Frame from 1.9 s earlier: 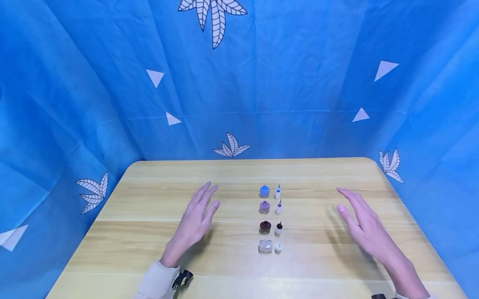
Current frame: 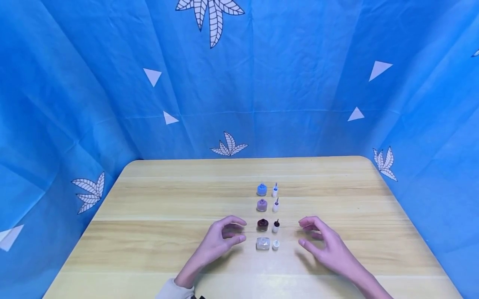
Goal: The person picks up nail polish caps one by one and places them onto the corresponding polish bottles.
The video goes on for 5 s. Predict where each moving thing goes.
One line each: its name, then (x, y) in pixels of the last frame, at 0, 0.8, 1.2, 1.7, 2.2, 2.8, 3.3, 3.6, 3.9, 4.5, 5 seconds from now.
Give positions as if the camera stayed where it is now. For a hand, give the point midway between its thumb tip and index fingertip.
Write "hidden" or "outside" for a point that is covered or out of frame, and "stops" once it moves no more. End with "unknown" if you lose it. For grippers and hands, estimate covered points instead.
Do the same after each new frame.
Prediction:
clear nail polish bottle: (263, 244) (263, 244) (263, 244) (264, 243) (264, 243) (262, 219) (261, 202) (262, 192) (261, 182) (261, 183) (264, 187)
white cap with clear brush: (275, 245) (275, 245) (275, 245) (276, 244) (283, 241) (289, 222) (295, 205) (298, 194) (299, 187) (300, 183) (295, 186)
left hand: (242, 233) (255, 240) (260, 244) (262, 246) (262, 244) (261, 219) (260, 202) (262, 191) (259, 180) (260, 181) (262, 186)
right hand: (297, 233) (280, 244) (275, 247) (272, 248) (279, 243) (286, 226) (292, 208) (296, 196) (294, 188) (297, 185) (294, 189)

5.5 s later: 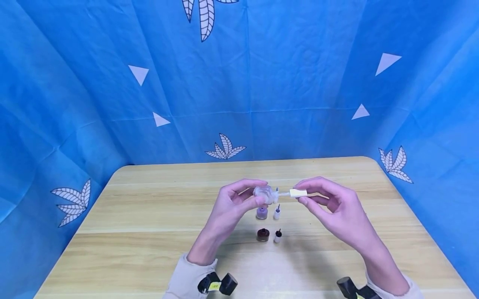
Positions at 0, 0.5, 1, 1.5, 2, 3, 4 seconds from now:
white cap with clear brush: (298, 194) (295, 194) (291, 196) stops

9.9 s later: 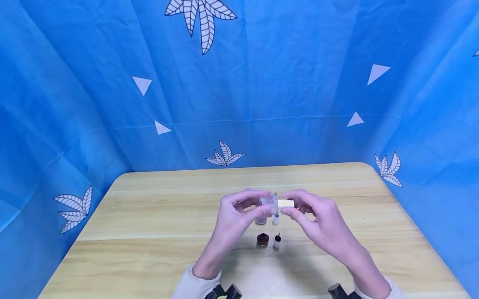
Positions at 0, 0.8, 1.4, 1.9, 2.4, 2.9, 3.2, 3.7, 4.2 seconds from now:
clear nail polish bottle: (269, 204) (267, 204) (266, 203) (270, 213) (272, 223) (273, 238) (273, 246) (275, 262) (275, 264)
white cap with clear brush: (286, 203) (283, 204) (283, 203) (282, 208) (282, 218) (280, 230) (277, 239) (276, 255) (275, 257)
left hand: (267, 202) (267, 204) (267, 202) (267, 213) (269, 223) (268, 240) (268, 250) (269, 264) (269, 267)
right hand: (279, 207) (279, 207) (278, 206) (283, 209) (283, 218) (278, 231) (275, 241) (273, 257) (272, 260)

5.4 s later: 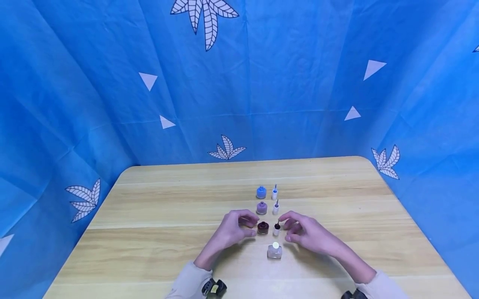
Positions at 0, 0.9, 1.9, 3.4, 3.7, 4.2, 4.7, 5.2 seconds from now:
dark red nail polish bottle: (263, 228) (263, 225) (260, 186) (264, 174) (265, 175) (267, 177) stops
white cap with dark red brush: (276, 229) (281, 225) (299, 192) (306, 174) (303, 174) (301, 176) (300, 176) (297, 178)
left hand: (254, 229) (260, 228) (257, 188) (260, 175) (261, 176) (264, 179) (266, 180) (268, 181)
right hand: (279, 230) (277, 228) (295, 194) (307, 178) (305, 178) (303, 179) (301, 180) (298, 181)

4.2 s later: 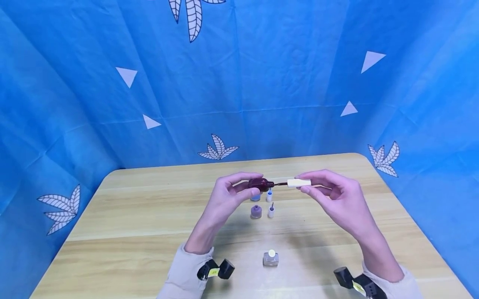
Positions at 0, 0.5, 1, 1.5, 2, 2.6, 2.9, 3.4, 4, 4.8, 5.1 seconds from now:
white cap with dark red brush: (299, 183) (298, 183) (294, 185) (290, 186) (288, 188) stops
right hand: (300, 184) (298, 185) (294, 187) (292, 188) (290, 190) (291, 189) (290, 190) stops

